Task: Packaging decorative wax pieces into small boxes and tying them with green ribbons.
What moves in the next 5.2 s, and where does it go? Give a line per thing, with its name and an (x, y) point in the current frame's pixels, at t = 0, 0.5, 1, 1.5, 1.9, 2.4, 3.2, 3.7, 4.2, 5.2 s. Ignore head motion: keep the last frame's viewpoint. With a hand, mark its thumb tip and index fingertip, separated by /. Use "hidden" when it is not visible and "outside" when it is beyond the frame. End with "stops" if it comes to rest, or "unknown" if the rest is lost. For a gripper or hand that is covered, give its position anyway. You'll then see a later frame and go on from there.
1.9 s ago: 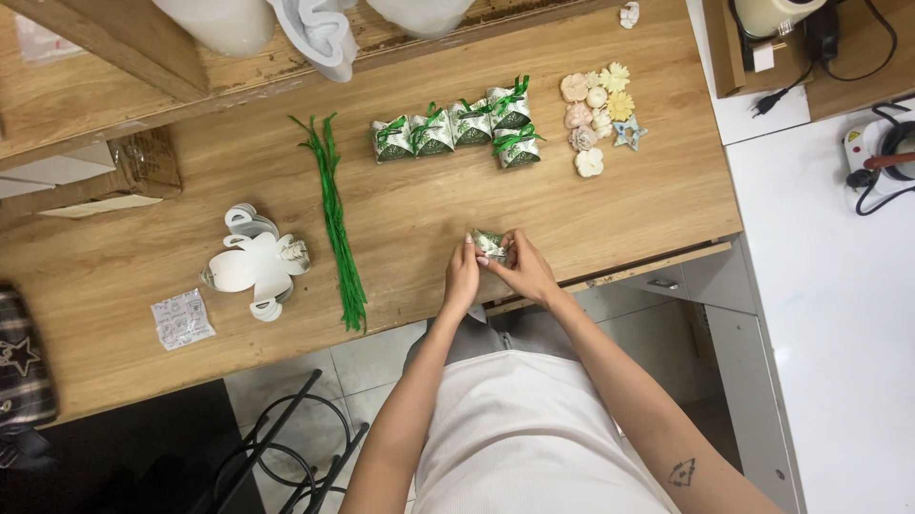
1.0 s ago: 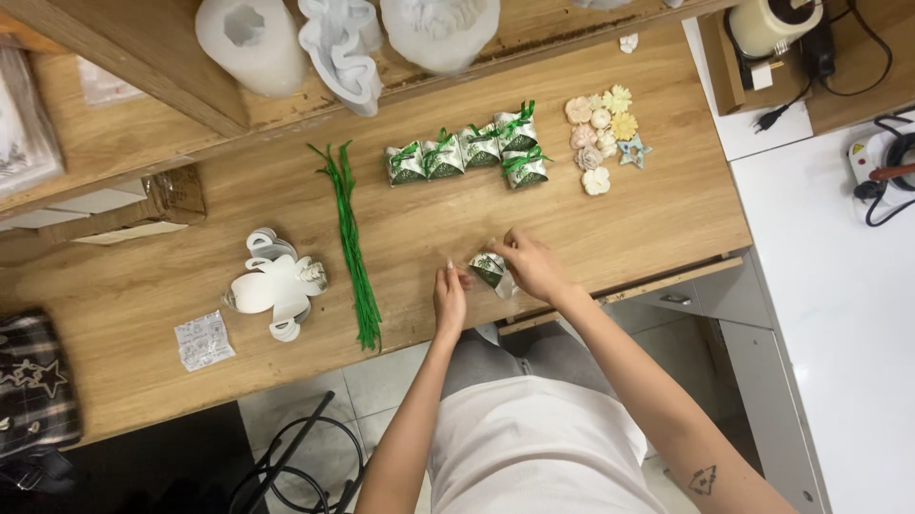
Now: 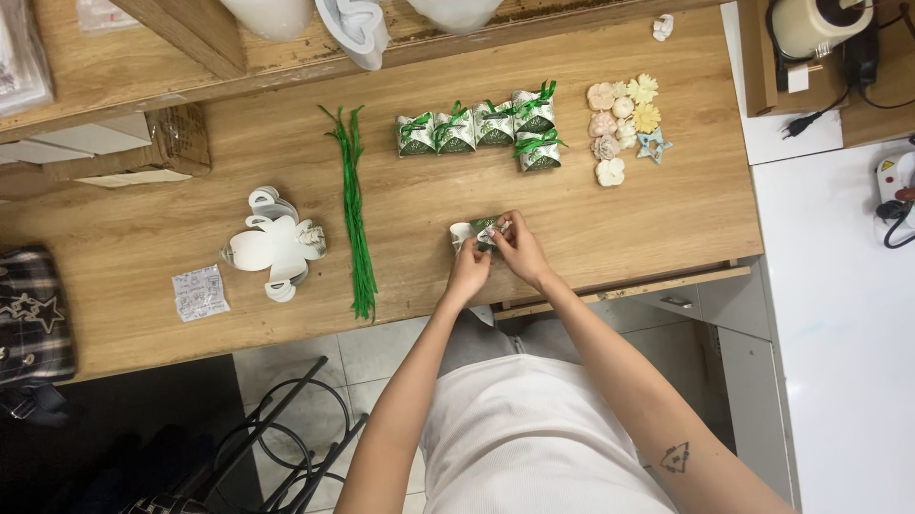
green and white petal-flap paper box: (479, 234) (476, 234) (486, 238) (483, 241) (490, 243) (520, 227) (391, 270) (289, 265) (295, 249) (303, 251)
white wax flower: hidden hidden hidden (481, 244) (483, 244) (450, 275) (485, 259) (485, 259) (485, 259) (480, 253)
clear plastic bag with printed card: hidden hidden (475, 235) (481, 244) (483, 244) (450, 275) (485, 259) (485, 259) (485, 259) (480, 253)
left hand: (489, 252)/(481, 239) (485, 249)/(478, 239) (476, 239)/(464, 227) (483, 278)/(474, 203) (496, 255)/(472, 217) (468, 281)/(430, 257) (394, 301)/(367, 290) (259, 263)/(237, 244) (285, 256)/(262, 231) (352, 280)/(327, 259)
right hand: (490, 233)/(498, 226) (491, 233)/(490, 222) (517, 234)/(522, 228) (536, 242)/(537, 221) (538, 248)/(538, 233) (582, 241)/(568, 231) (456, 256)/(441, 247) (350, 247)/(345, 241) (339, 244)/(342, 229) (481, 270)/(472, 238)

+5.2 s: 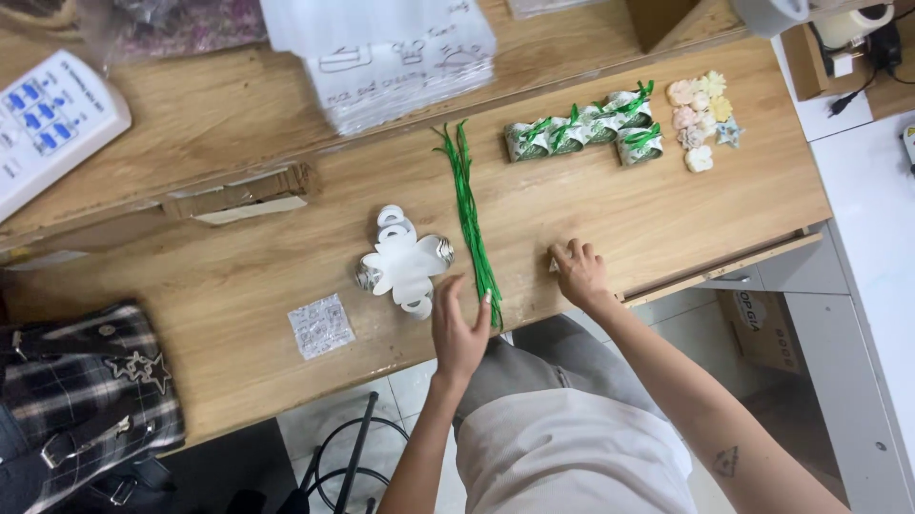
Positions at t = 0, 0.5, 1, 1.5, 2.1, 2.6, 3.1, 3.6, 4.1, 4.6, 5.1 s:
white wax flower: (556, 261) (590, 220) (698, 204) hidden hidden hidden (775, 185) (787, 152) (742, 180) (721, 197) (704, 225)
clear plastic bag with printed card: (556, 261) (590, 218) (698, 204) (715, 213) (741, 185) (745, 192) (767, 187) (804, 168) (754, 188) (733, 206) (711, 216)
left hand: (481, 296)/(456, 277) (595, 242)/(589, 226) (690, 212)/(689, 199) (733, 217)/(718, 201) (762, 179)/(752, 177) (758, 189)/(751, 188) (706, 161)/(753, 174) (866, 152)/(826, 81) (800, 143)/(756, 114) (742, 170)/(739, 154) (700, 178)/(713, 166)
right hand: (563, 277)/(551, 247) (599, 230)/(599, 199) (759, 223)/(767, 181) (779, 195)/(769, 187) (793, 196)/(806, 155) (813, 187)/(822, 167) (848, 194)/(849, 170) (836, 192)/(807, 172) (776, 218)/(776, 209) (733, 231)/(744, 184) (720, 254)/(732, 207)

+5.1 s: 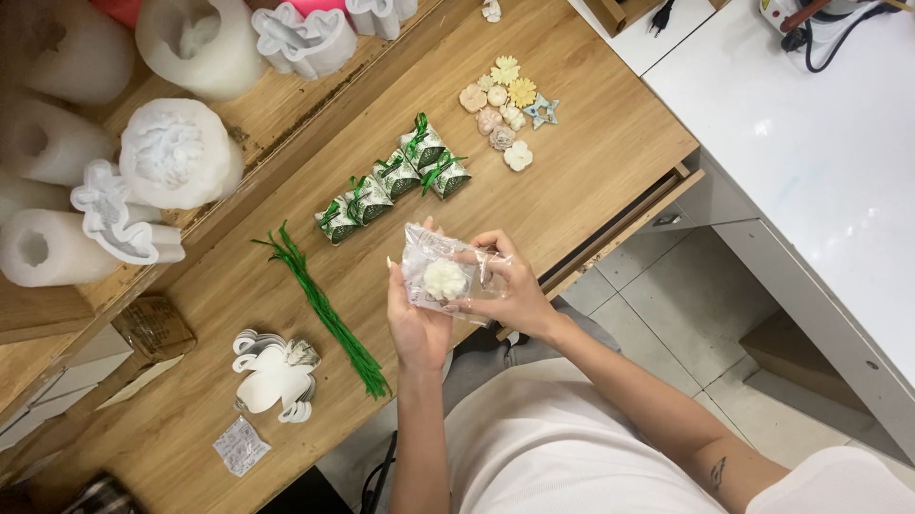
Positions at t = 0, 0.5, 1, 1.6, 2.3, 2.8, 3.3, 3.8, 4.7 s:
white wax flower: (445, 278) (514, 239) (560, 131) (556, 130) (556, 129) (551, 138) (548, 134) stops
clear plastic bag with printed card: (446, 268) (376, 285) (372, 352) (376, 362) (380, 364) stops
left hand: (390, 261)/(425, 225) (336, 292)/(354, 253) (335, 368)/(345, 335) (340, 382)/(349, 349) (344, 383)/(353, 352) stops
right hand: (455, 309)/(454, 258) (517, 265)/(515, 227) (552, 148)/(570, 122) (548, 149)/(563, 120) (543, 143)/(564, 122) (538, 152)/(558, 127) (536, 148)/(560, 123) stops

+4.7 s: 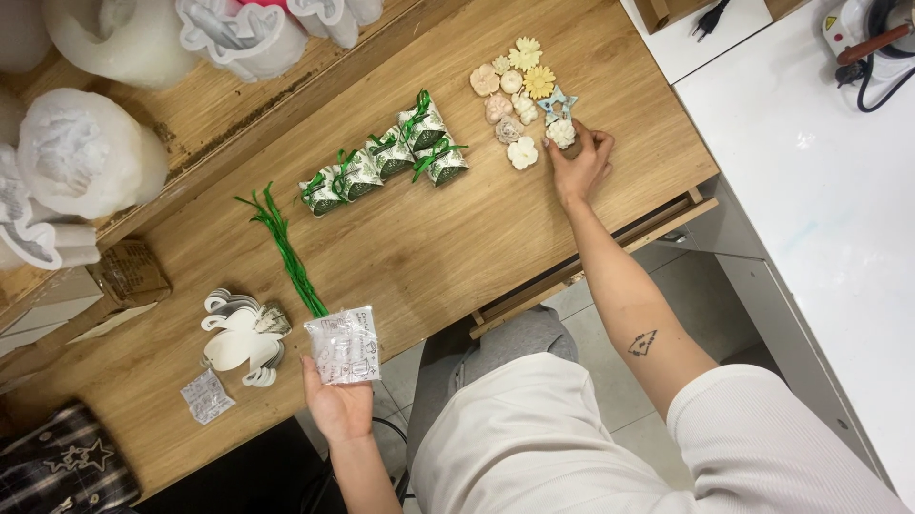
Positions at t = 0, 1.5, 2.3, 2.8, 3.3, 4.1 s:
clear plastic bag with printed card: (343, 346) (394, 321) (383, 288) (395, 278) (408, 341) (251, 421)
left hand: (304, 357)/(321, 327) (393, 280)/(413, 305) (381, 256)/(409, 286) (424, 280)/(435, 271) (404, 306)/(418, 312) (269, 389)/(282, 385)
right hand: (547, 142)/(574, 122) (422, 270)/(431, 274) (433, 254)/(445, 272) (446, 239)/(454, 258) (410, 281)/(433, 291) (283, 355)/(305, 353)

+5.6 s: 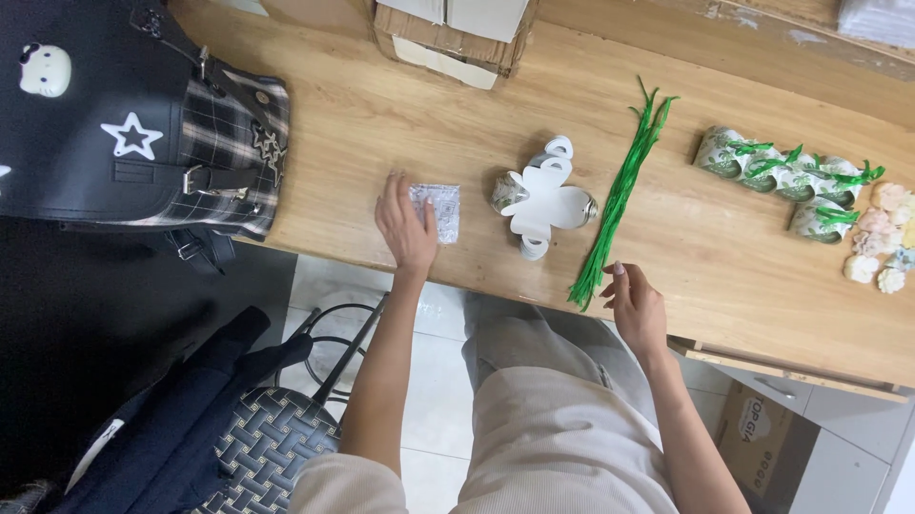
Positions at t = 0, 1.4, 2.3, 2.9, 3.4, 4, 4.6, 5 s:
clear plastic bag with printed card: (433, 213) (478, 208) (571, 259) stops
green and white petal-flap paper box: (821, 220) (821, 220) (826, 262) (758, 307) (756, 302) (756, 302) (756, 302) (745, 301)
green satin ribbon: (835, 216) (835, 216) (826, 258) (748, 305) (744, 293) (739, 296) (732, 299) (725, 295)
left hand: (425, 199)/(399, 180) (473, 212)/(466, 177) (758, 366)/(753, 343) (681, 310)/(686, 304) (680, 292)/(682, 290) (677, 292)/(675, 288) stops
right hand: (618, 266)/(607, 272) (752, 284)/(745, 285) (814, 266)/(820, 259) (754, 327)/(767, 309) (751, 308)/(760, 300) (754, 307)/(765, 293) (749, 303)/(754, 298) (738, 294)/(745, 281)

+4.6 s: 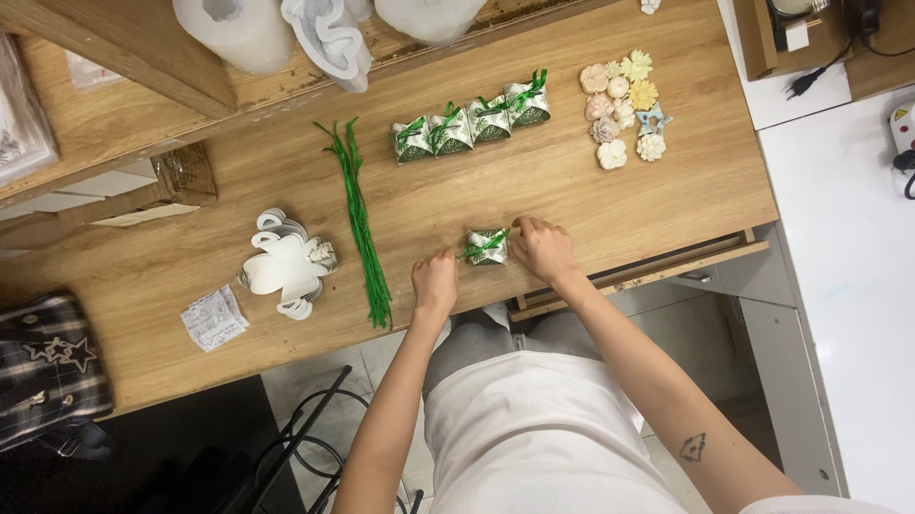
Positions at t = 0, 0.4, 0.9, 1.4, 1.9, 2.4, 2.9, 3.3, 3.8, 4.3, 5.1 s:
green and white petal-flap paper box: (488, 247) (484, 246) (482, 243) (486, 239) (483, 242) (485, 236) (503, 229) (513, 225) (513, 228) (504, 225) (503, 233)
green satin ribbon: (486, 246) (482, 244) (486, 240) (488, 238) (487, 237) (486, 224) (503, 216) stops
left hand: (455, 261)/(453, 257) (456, 263)/(452, 259) (451, 265)/(446, 262) (397, 270)/(393, 267) (476, 265)/(473, 211) (497, 259)/(465, 223) (521, 248)/(483, 215) (526, 244)/(491, 211) (523, 250)/(490, 212) (515, 247)/(479, 217) (513, 257)/(482, 222)
right hand: (513, 239)/(518, 231) (503, 235)/(505, 219) (525, 227)/(527, 226) (585, 219)/(589, 218) (496, 246)/(499, 236) (500, 240)/(501, 231) (510, 225)/(512, 212) (521, 221)/(522, 209) (517, 220)/(520, 212) (527, 215)/(529, 208) (523, 215)/(523, 201)

